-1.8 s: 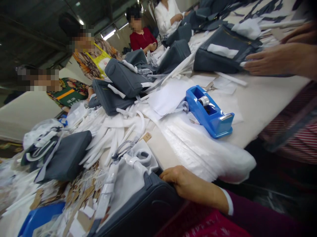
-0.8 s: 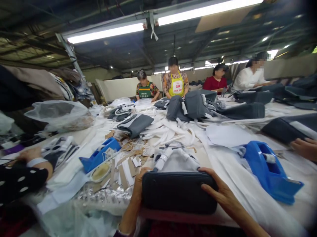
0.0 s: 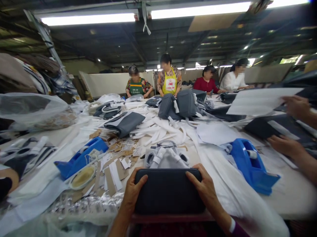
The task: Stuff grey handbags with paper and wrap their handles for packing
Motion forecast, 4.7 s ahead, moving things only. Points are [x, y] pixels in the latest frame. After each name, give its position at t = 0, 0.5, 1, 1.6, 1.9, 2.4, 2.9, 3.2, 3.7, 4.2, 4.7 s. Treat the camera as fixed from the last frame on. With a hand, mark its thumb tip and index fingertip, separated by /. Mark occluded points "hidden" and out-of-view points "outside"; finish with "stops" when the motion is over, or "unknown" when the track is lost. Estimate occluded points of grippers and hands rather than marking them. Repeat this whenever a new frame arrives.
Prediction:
grey handbag with wrapped handles: [169, 186] [170, 186] [168, 185] [171, 184] [170, 183] [169, 184] [170, 183] [164, 184] [167, 175] [166, 180] [173, 182]
left hand: [147, 175]/[144, 170] [149, 174]/[146, 170] [148, 173]/[149, 169] [161, 159]/[156, 151] [158, 155]/[154, 150] [155, 154]/[154, 149] [153, 154]/[154, 146] [151, 154]/[155, 146] [167, 135]/[165, 139] [163, 137]/[162, 140] [168, 144]/[172, 145]
right hand: [188, 171]/[191, 173] [177, 162]/[180, 158] [177, 159]/[177, 147] [175, 159]/[177, 148] [175, 154]/[177, 148] unknown

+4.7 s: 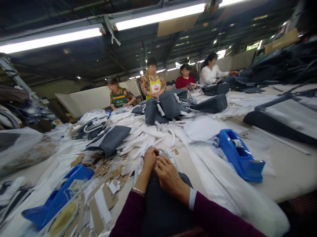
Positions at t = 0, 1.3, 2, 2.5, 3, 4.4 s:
grey handbag with wrapped handles: [166, 197] [161, 199] [162, 207] [160, 200] [163, 206] [177, 189]
narrow white foam strip: hidden [170, 130] [201, 183] hidden hidden hidden
left hand: [155, 153]/[160, 153] [167, 201]/[166, 183] [165, 205]/[173, 181] [167, 212]/[169, 186] [167, 199]/[170, 182] [171, 190]/[168, 184]
right hand: [158, 175]/[154, 172] [175, 140]/[176, 136] [202, 185]/[200, 186] [183, 182]/[181, 181] [184, 179]/[181, 180] [197, 196]/[193, 198]

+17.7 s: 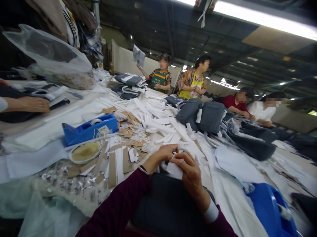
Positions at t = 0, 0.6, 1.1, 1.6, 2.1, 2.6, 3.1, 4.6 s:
grey handbag with wrapped handles: [172, 201] [177, 203] [178, 203] [179, 202] [182, 207] [181, 209] [182, 208] [182, 203]
translucent white paper band: [175, 169] [178, 190] [177, 194] [178, 193] [179, 205] [177, 213] [178, 214] [181, 220]
left hand: [175, 158]/[178, 154] [172, 157]/[178, 160] [172, 157]/[181, 161] [176, 157]/[183, 161] [173, 200]/[189, 194] [179, 209]/[192, 192] [178, 209]/[190, 194] [177, 228]/[190, 208]
right hand: [181, 164]/[170, 163] [182, 197]/[172, 196] [181, 209]/[171, 202] [183, 223]/[171, 211] [181, 235]/[172, 220] outside/[173, 236] outside outside

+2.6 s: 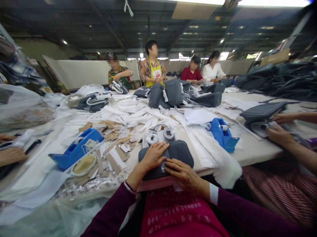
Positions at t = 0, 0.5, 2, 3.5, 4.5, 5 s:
translucent white paper band: [164, 160] [165, 160] [166, 161] [163, 147] [164, 151] [165, 149]
left hand: [165, 158]/[169, 145] [165, 158]/[169, 147] [167, 167]/[170, 153] [163, 169]/[162, 150] [162, 176]/[171, 165] [164, 174]/[171, 165]
right hand: [173, 177]/[164, 170] [175, 177]/[165, 171] [171, 190]/[166, 193] [164, 156]/[163, 156] [214, 123]/[210, 123] [231, 128]/[231, 128]

